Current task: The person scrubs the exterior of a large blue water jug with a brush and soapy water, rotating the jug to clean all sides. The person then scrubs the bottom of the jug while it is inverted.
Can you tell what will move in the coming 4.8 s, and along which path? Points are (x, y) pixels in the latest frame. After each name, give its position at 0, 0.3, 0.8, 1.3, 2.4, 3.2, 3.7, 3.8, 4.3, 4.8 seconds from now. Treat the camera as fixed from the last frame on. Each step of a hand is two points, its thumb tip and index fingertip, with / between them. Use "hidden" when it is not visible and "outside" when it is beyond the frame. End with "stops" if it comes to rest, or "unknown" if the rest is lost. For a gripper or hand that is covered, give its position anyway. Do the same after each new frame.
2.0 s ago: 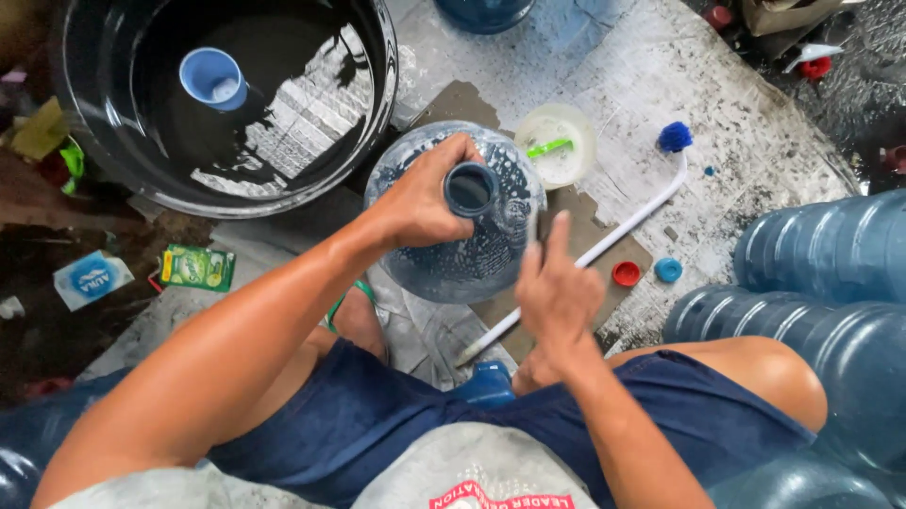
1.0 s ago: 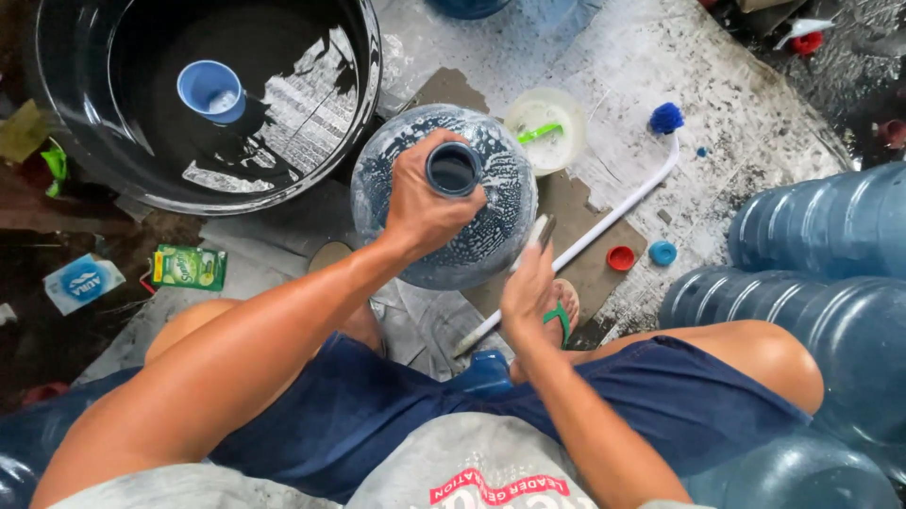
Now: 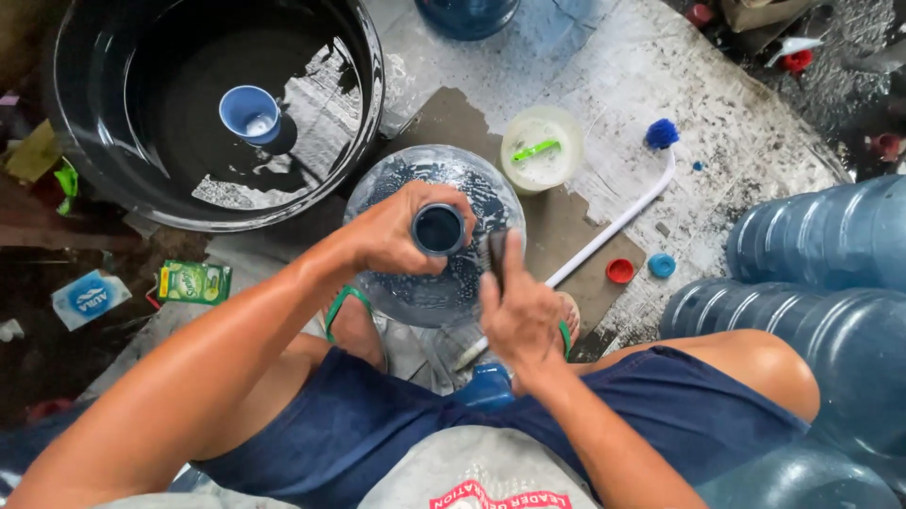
large blue water jug with red label: (435, 238) (438, 252) (440, 254) (446, 247) (421, 266) (419, 245) (413, 287) (412, 287) (393, 257) (406, 271)
small dark hand scrub brush: (495, 256) (485, 206) (585, 151) hidden (430, 175) (453, 174) (461, 271) (451, 225) (473, 239) (513, 223)
left hand: (442, 260)/(466, 237) (444, 297)/(471, 269) (464, 292)/(436, 240) (332, 269)/(290, 255) (348, 264)/(319, 257) (350, 266)/(314, 245) (324, 268)/(293, 265) (333, 280)/(295, 268) (303, 266)/(260, 262) (332, 281)/(288, 275)
right hand: (486, 275)/(512, 229) (484, 227)/(497, 179) (588, 161)/(589, 159) (519, 167)/(530, 151) (425, 173)/(423, 182) (457, 179)/(451, 161) (467, 289)/(464, 251) (459, 233)/(455, 209) (483, 252)/(483, 218) (516, 233)/(514, 210)

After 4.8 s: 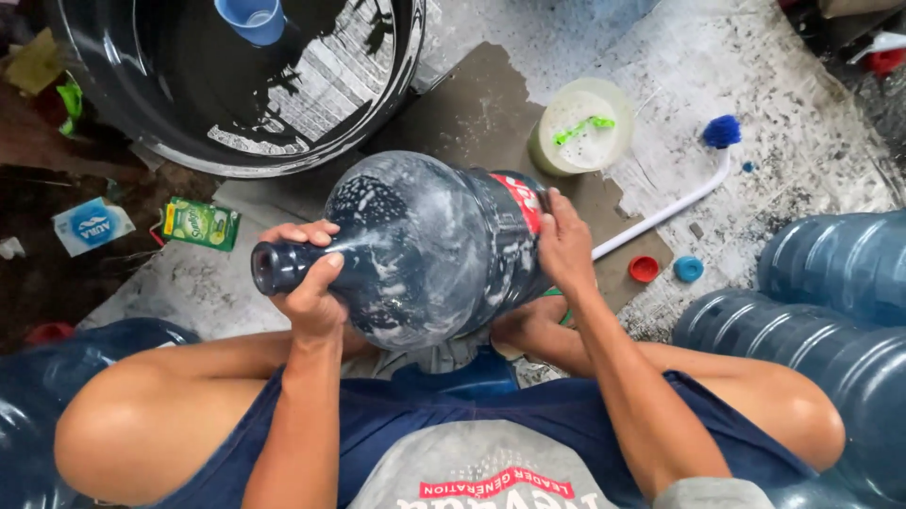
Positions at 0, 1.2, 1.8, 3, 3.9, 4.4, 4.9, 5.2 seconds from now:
large blue water jug with red label: (428, 250) (435, 219) (438, 219) (448, 223) (445, 216) (445, 214) (452, 231) (450, 231)
small dark hand scrub brush: (546, 205) (544, 228) (508, 189) (530, 211) (505, 263) (672, 102) (597, 111) (550, 117)
left hand: (346, 253)/(298, 241) (353, 262)/(304, 242) (360, 257)/(312, 236) (366, 255)/(322, 231) (365, 247)/(315, 227) (354, 233)/(308, 215) (337, 227)/(301, 222) (343, 222)/(305, 225)
right hand: (548, 217)/(549, 190) (545, 244)/(558, 216) (510, 213)/(511, 174) (533, 230)/(542, 195) (501, 285)/(523, 244) (670, 123)/(679, 95) (560, 136)/(561, 129) (559, 128)/(557, 107)

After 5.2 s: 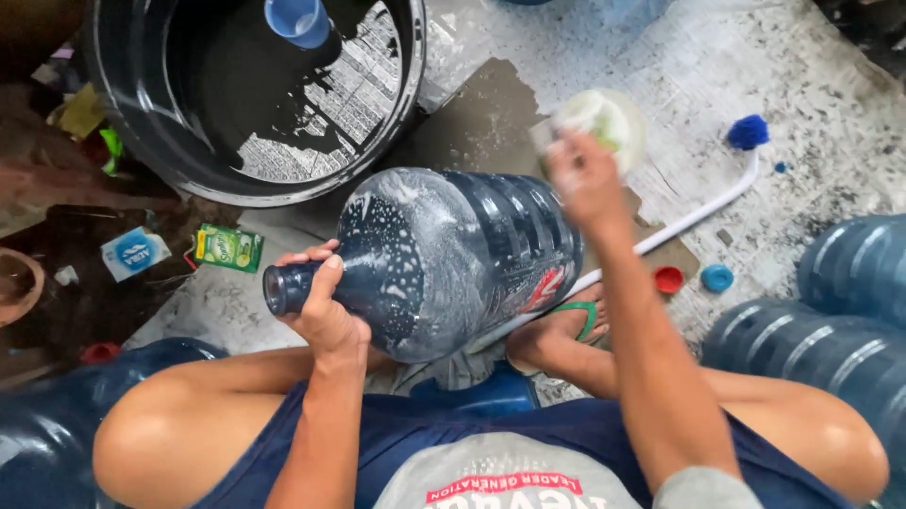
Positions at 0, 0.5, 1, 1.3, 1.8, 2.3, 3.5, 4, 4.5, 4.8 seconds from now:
large blue water jug with red label: (446, 260) (422, 266) (430, 281) (437, 272) (438, 279) (433, 269) (419, 266) (425, 305) (422, 294) (428, 267)
small dark hand scrub brush: (546, 140) (481, 233) (437, 179) (510, 275) (502, 196) (556, 227) (482, 275) (485, 219) (484, 224) (472, 338)
left hand: (340, 256)/(305, 261) (312, 277)/(282, 283) (340, 279)/(304, 284) (343, 280)/(304, 285) (355, 274)/(321, 276) (331, 274)/(298, 281) (337, 284)/(297, 256) (368, 313)/(328, 299) (350, 296)/(312, 289) (315, 269)/(268, 259)
right hand: (556, 151)/(554, 130) (490, 247)/(486, 218) (449, 191)/(433, 183) (520, 293)/(526, 255) (516, 205)/(508, 182) (560, 238)/(568, 211) (493, 295)/(493, 251) (499, 230)/(493, 206) (499, 250)/(490, 211) (480, 364)/(481, 329)

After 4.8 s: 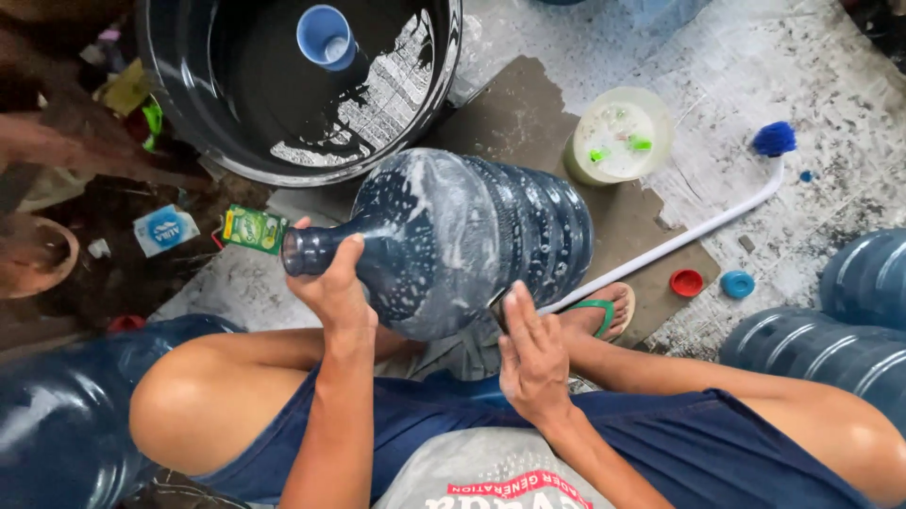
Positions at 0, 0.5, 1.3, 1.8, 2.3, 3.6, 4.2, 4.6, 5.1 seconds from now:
large blue water jug with red label: (460, 240) (457, 267) (469, 216) (453, 223) (460, 242) (468, 222) stops
small dark hand scrub brush: (501, 308) (530, 235) (547, 261) (514, 234) (489, 147) (553, 221) (542, 262) (495, 325) (531, 289)
left hand: (353, 234)/(308, 223) (346, 236)/(322, 244) (351, 254)/(305, 239) (365, 239)/(318, 238) (398, 246)/(361, 242) (373, 234)/(332, 235) (376, 238)/(341, 246) (397, 229)/(362, 242) (389, 232)/(355, 242)
right hand: (507, 335)/(511, 300) (535, 250)/(535, 221) (550, 283)/(561, 243) (513, 254)/(520, 219) (503, 146)/(484, 126) (548, 240)/(574, 210) (529, 277)/(563, 258) (505, 288)/(506, 294) (523, 311)/(548, 279)

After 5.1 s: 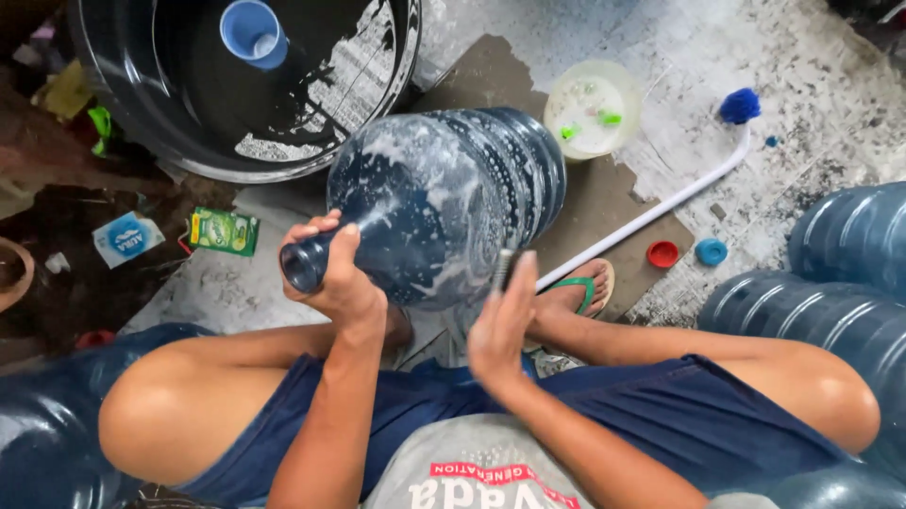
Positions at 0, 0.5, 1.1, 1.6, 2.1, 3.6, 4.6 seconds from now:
large blue water jug with red label: (436, 206) (448, 225) (409, 218) (380, 216) (393, 233) (385, 218) (395, 218)
small dark hand scrub brush: (505, 271) (578, 207) (525, 172) (479, 143) (464, 148) (517, 192) (454, 190)
left hand: (354, 223)/(319, 236) (353, 241)/(309, 239) (297, 258)/(251, 240) (275, 218)/(242, 227) (307, 232)/(260, 238) (269, 224)/(246, 239) (291, 232)/(260, 242)
right hand: (499, 294)/(522, 260) (581, 215)/(593, 187) (562, 127)/(574, 103) (488, 155)/(485, 127) (470, 152)/(469, 143) (515, 206)/(528, 180) (459, 216)/(457, 172)

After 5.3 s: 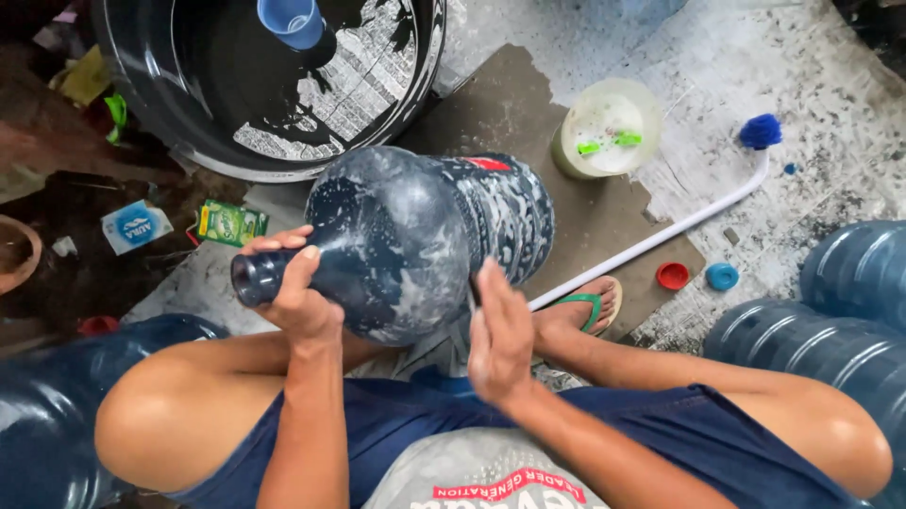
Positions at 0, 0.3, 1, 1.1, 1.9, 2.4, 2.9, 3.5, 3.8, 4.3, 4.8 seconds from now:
large blue water jug with red label: (418, 240) (430, 249) (448, 274) (455, 281) (418, 273) (449, 268) (445, 214) (436, 221) (444, 230) (435, 254) (499, 243)
small dark hand scrub brush: (476, 288) (494, 162) (541, 195) (529, 207) (538, 245) (565, 194) (544, 188) (509, 179) (503, 192) (539, 194) hidden
left hand: (316, 244)/(278, 252) (346, 245)/(305, 248) (365, 287)/(325, 264) (384, 280)/(341, 256) (318, 239)/(287, 240) (347, 279)/(300, 254) (342, 231)/(270, 197) (330, 228)/(289, 232) (355, 232)/(307, 233) (368, 257)/(323, 250) (261, 282)/(226, 246)
right hand: (479, 314)/(480, 274) (506, 172)/(492, 150) (541, 205)/(539, 183) (533, 209)/(533, 191) (538, 262)/(544, 234) (573, 199)/(568, 176) (592, 138)/(600, 117) (512, 192)/(512, 160) (507, 213)/(507, 172) (547, 212)/(538, 176) (631, 203)/(620, 201)

